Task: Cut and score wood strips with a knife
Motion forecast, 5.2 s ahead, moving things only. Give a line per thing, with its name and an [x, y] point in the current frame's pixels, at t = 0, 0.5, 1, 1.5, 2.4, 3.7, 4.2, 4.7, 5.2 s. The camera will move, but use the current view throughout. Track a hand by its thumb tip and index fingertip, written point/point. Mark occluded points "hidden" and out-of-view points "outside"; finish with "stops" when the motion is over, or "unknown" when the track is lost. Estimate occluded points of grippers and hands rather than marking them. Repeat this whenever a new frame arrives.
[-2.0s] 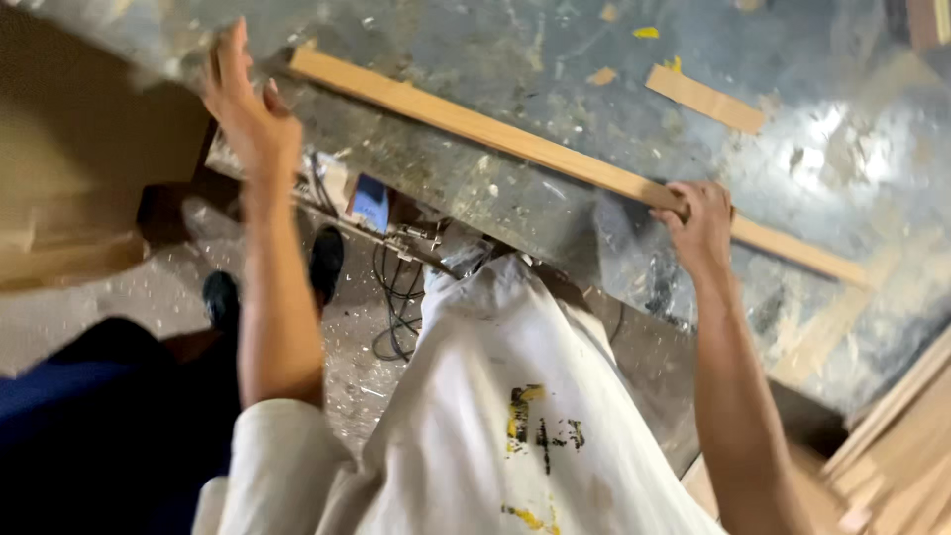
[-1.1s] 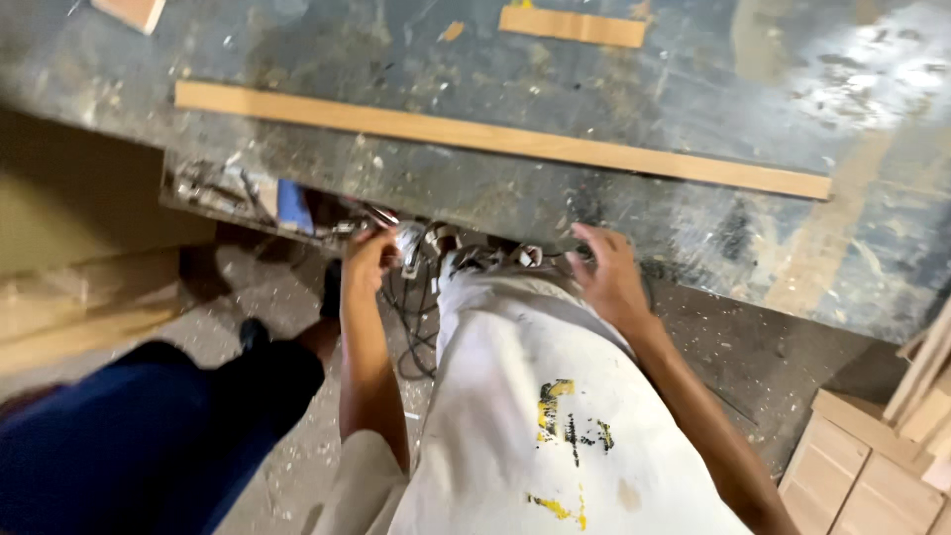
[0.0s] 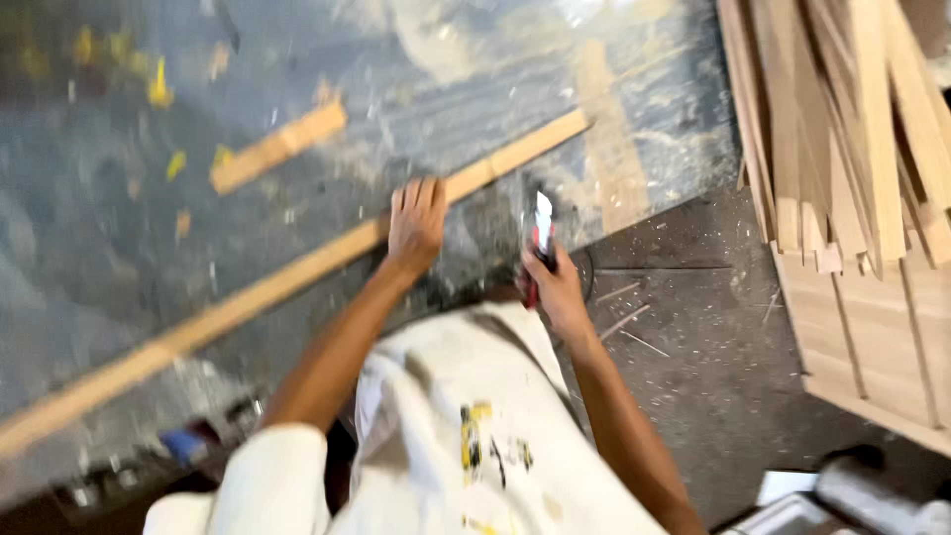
long wooden strip: [282, 282] [283, 304] [334, 278] [372, 255] [387, 239] [380, 248] [362, 266] [364, 293] [378, 299]
red and black utility knife: [541, 250] [593, 163] [602, 139] [579, 177] [565, 205] [581, 212] [577, 198] [620, 173] [685, 233]
left hand: [445, 204]/[440, 183] [399, 266]/[413, 228] [558, 162]/[550, 158] [564, 148]/[556, 155] [570, 137]/[561, 148] [559, 148]/[553, 155] [565, 156]/[553, 161] [577, 204]/[579, 196] [617, 218]/[601, 216]
right hand: [524, 255]/[527, 252] [575, 172]/[581, 173] [584, 148]/[591, 155] [578, 188]/[582, 178] [580, 225]/[575, 211] [585, 227]/[586, 226] [585, 215]/[582, 192] [599, 178]/[605, 174] [664, 258]/[673, 243]

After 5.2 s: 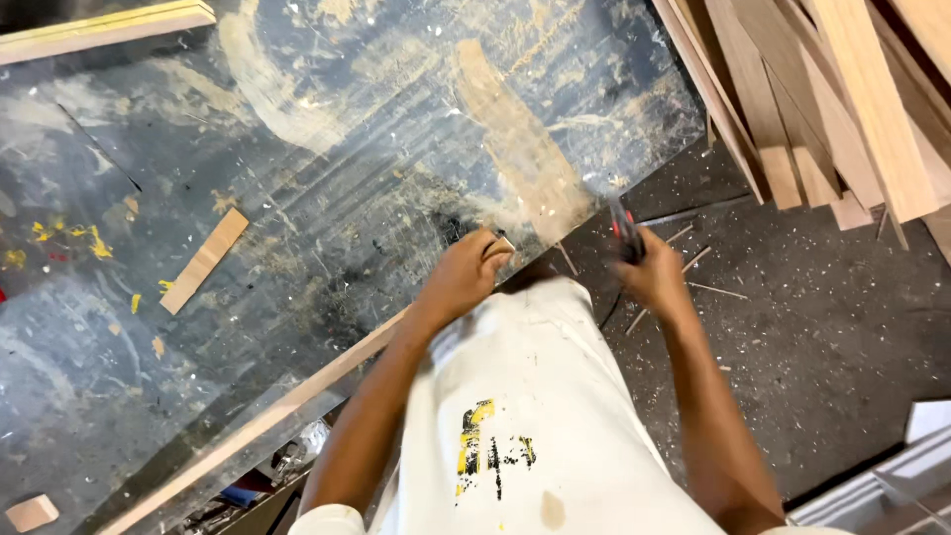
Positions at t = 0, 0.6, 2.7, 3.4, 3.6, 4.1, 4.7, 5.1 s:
long wooden strip: [305, 391] [254, 407] [180, 407] outside [5, 372] [102, 388] [172, 357] [156, 359]
red and black utility knife: [627, 235] [568, 250] [219, 300] [220, 366] [327, 329] [399, 274] [411, 266] [413, 264]
short wood veneer strip: [204, 260] [204, 260] [204, 260] [204, 260] [204, 260] [204, 260] [143, 273] [18, 494]
left hand: [512, 260]/[499, 257] [473, 255]/[483, 225] [213, 330]/[223, 298] unknown
right hand: [605, 271]/[616, 249] [542, 251]/[560, 245] [238, 340]/[228, 299] [210, 406]/[209, 355] [333, 346]/[328, 323] [413, 286]/[405, 268] [420, 282]/[416, 260] [418, 277]/[417, 257]

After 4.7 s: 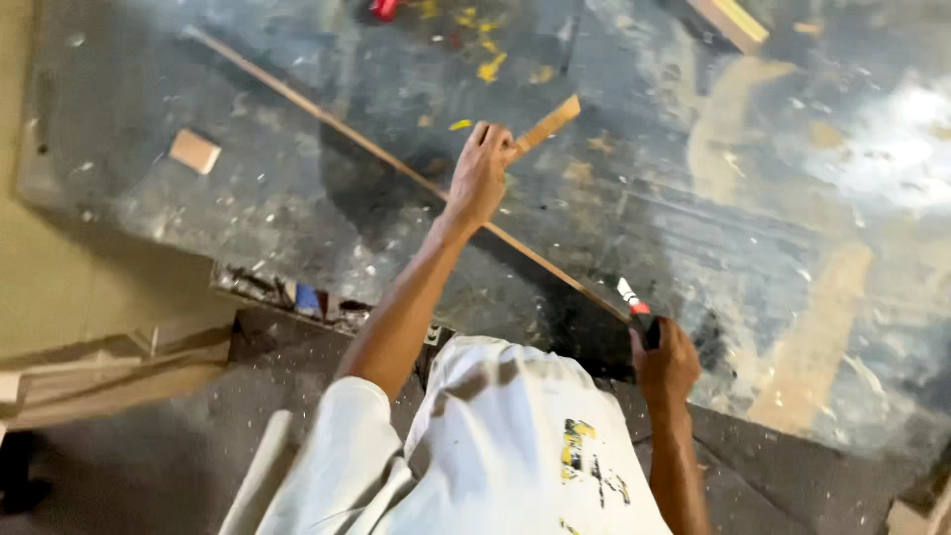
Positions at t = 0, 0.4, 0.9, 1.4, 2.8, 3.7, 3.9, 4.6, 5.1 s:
long wooden strip: [416, 178] [403, 165] [443, 208] [458, 214] [467, 236] [470, 222] [463, 215] [464, 229] [458, 221]
red and black utility knife: [643, 318] [646, 318] [735, 395] [693, 392] [667, 414] [656, 429] [735, 435] [766, 432] [695, 504]
short wood veneer strip: [532, 135] [233, 144] [245, 168] stops
left hand: [507, 152]/[501, 151] [273, 160]/[235, 145] [639, 348]/[673, 329] [698, 366]/[702, 356] [705, 365]/[701, 363] [721, 370]/[712, 365] [703, 379]/[699, 373] [709, 407]/[715, 403] [686, 426]/[704, 404]
right hand: [633, 333]/[657, 321] [635, 328]/[658, 319] [707, 380]/[724, 388] [690, 394]/[689, 393] [667, 410]/[661, 421] [659, 426]/[653, 432] [711, 425]/[709, 426] [732, 417]/[760, 418] [675, 510]/[684, 510]

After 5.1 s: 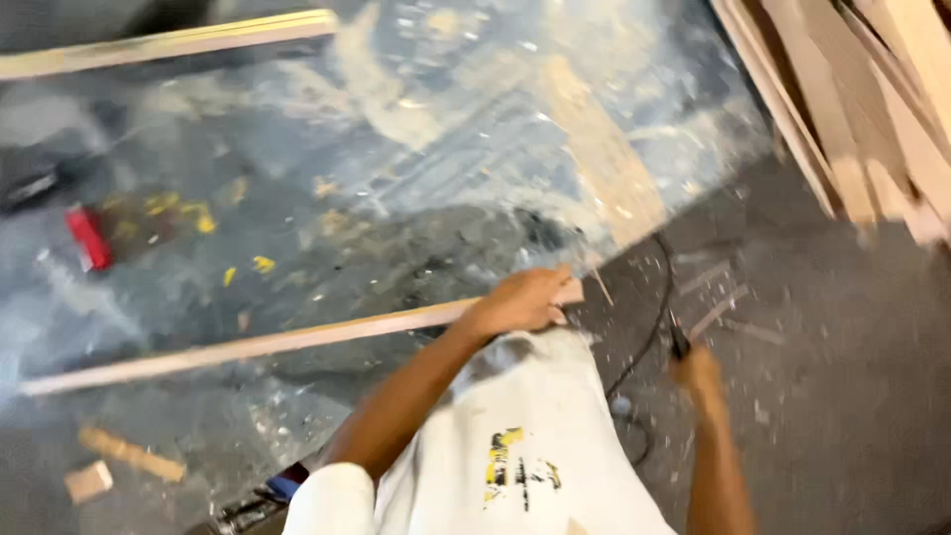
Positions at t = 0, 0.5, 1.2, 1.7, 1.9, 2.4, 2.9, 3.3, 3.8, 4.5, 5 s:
long wooden strip: [305, 337] [317, 335] [301, 306] [153, 207] [114, 185] [145, 166] stops
red and black utility knife: [679, 342] [612, 294] [545, 298] [357, 225] [291, 180] [394, 188] outside outside [749, 6] [588, 210] [554, 365]
long wooden strip: hidden hidden hidden hidden hidden hidden hidden hidden [727, 16] [527, 155] [362, 242]
left hand: [563, 321]/[563, 292] [538, 331]/[552, 305] [380, 339]/[375, 336] [247, 293]/[221, 275] [307, 322]/[294, 302] [350, 345]/[342, 332] [432, 266]/[423, 244] [498, 234]/[493, 207] [455, 264]/[448, 243] [399, 223]/[389, 208] [364, 256]/[367, 247]
right hand: [669, 362]/[679, 353] [576, 315]/[590, 312] [526, 319]/[529, 289] [366, 255]/[367, 232] [304, 203]/[302, 174] [387, 199]/[399, 190] outside outside [775, 21]/[782, 10] [589, 217]/[592, 207] [550, 358]/[545, 340]

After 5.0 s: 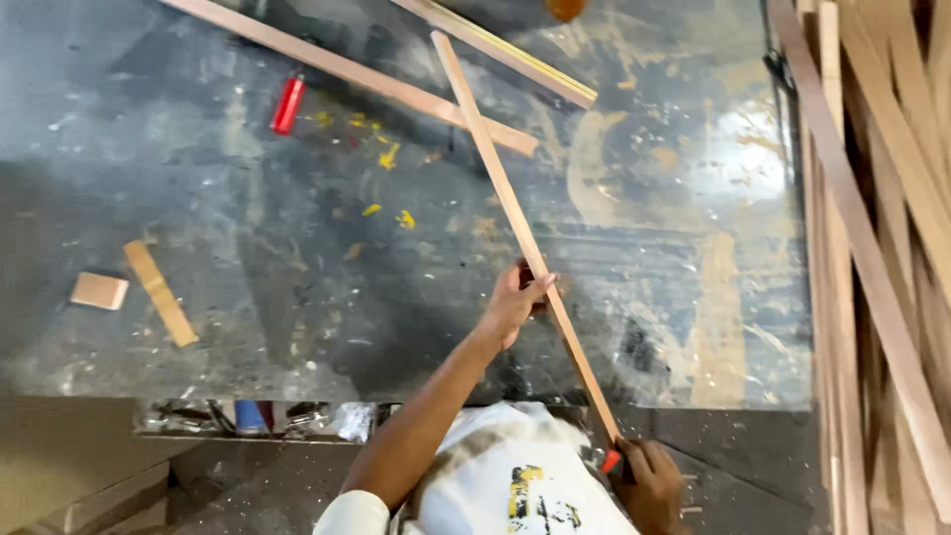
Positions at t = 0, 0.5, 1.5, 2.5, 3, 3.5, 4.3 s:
red and black utility knife: [615, 464] [543, 351] [706, 435] [666, 416] [674, 423] [658, 417] [666, 443]
long wooden strip: [535, 260] [397, 288] [459, 315] [551, 331] [564, 333] [543, 325] [579, 332]
left hand: [552, 274]/[547, 267] [376, 278]/[365, 269] [589, 364]/[605, 350] [677, 379]/[671, 376] [666, 378]/[667, 376] stops
right hand: [613, 456]/[620, 436] [532, 356]/[545, 339] [677, 430]/[690, 423] [662, 418]/[661, 430] [669, 425]/[668, 437] [653, 422]/[656, 432] [659, 444]/[660, 456]

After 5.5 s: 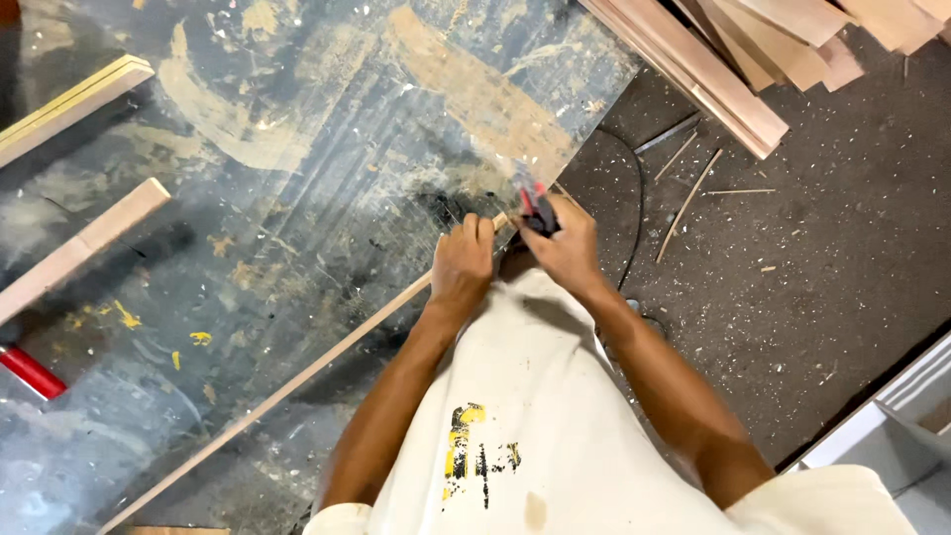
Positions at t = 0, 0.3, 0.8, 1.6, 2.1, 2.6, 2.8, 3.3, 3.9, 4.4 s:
red and black utility knife: [536, 210] [644, 241] [540, 239] [324, 345] [321, 379] [401, 278] [412, 273] [529, 258] [501, 265] [505, 264]
long wooden strip: [312, 370] [281, 403] [257, 422] outside outside [226, 404] [244, 390] [285, 362] [318, 332] [329, 318]
left hand: [489, 237]/[484, 232] [505, 263]/[497, 256] [377, 377]/[331, 297] outside outside [231, 378]/[243, 391] [306, 343]/[290, 351] [454, 268]/[453, 252] [471, 247]/[473, 237] [473, 240]/[476, 235]
right hand: [517, 225]/[529, 215] [628, 262]/[643, 230] [508, 246]/[526, 239] [305, 361]/[306, 354] [320, 397]/[308, 373] [428, 277]/[420, 272] [430, 272]/[429, 266] [518, 271]/[531, 258] [494, 278]/[505, 269] [496, 277]/[511, 278]

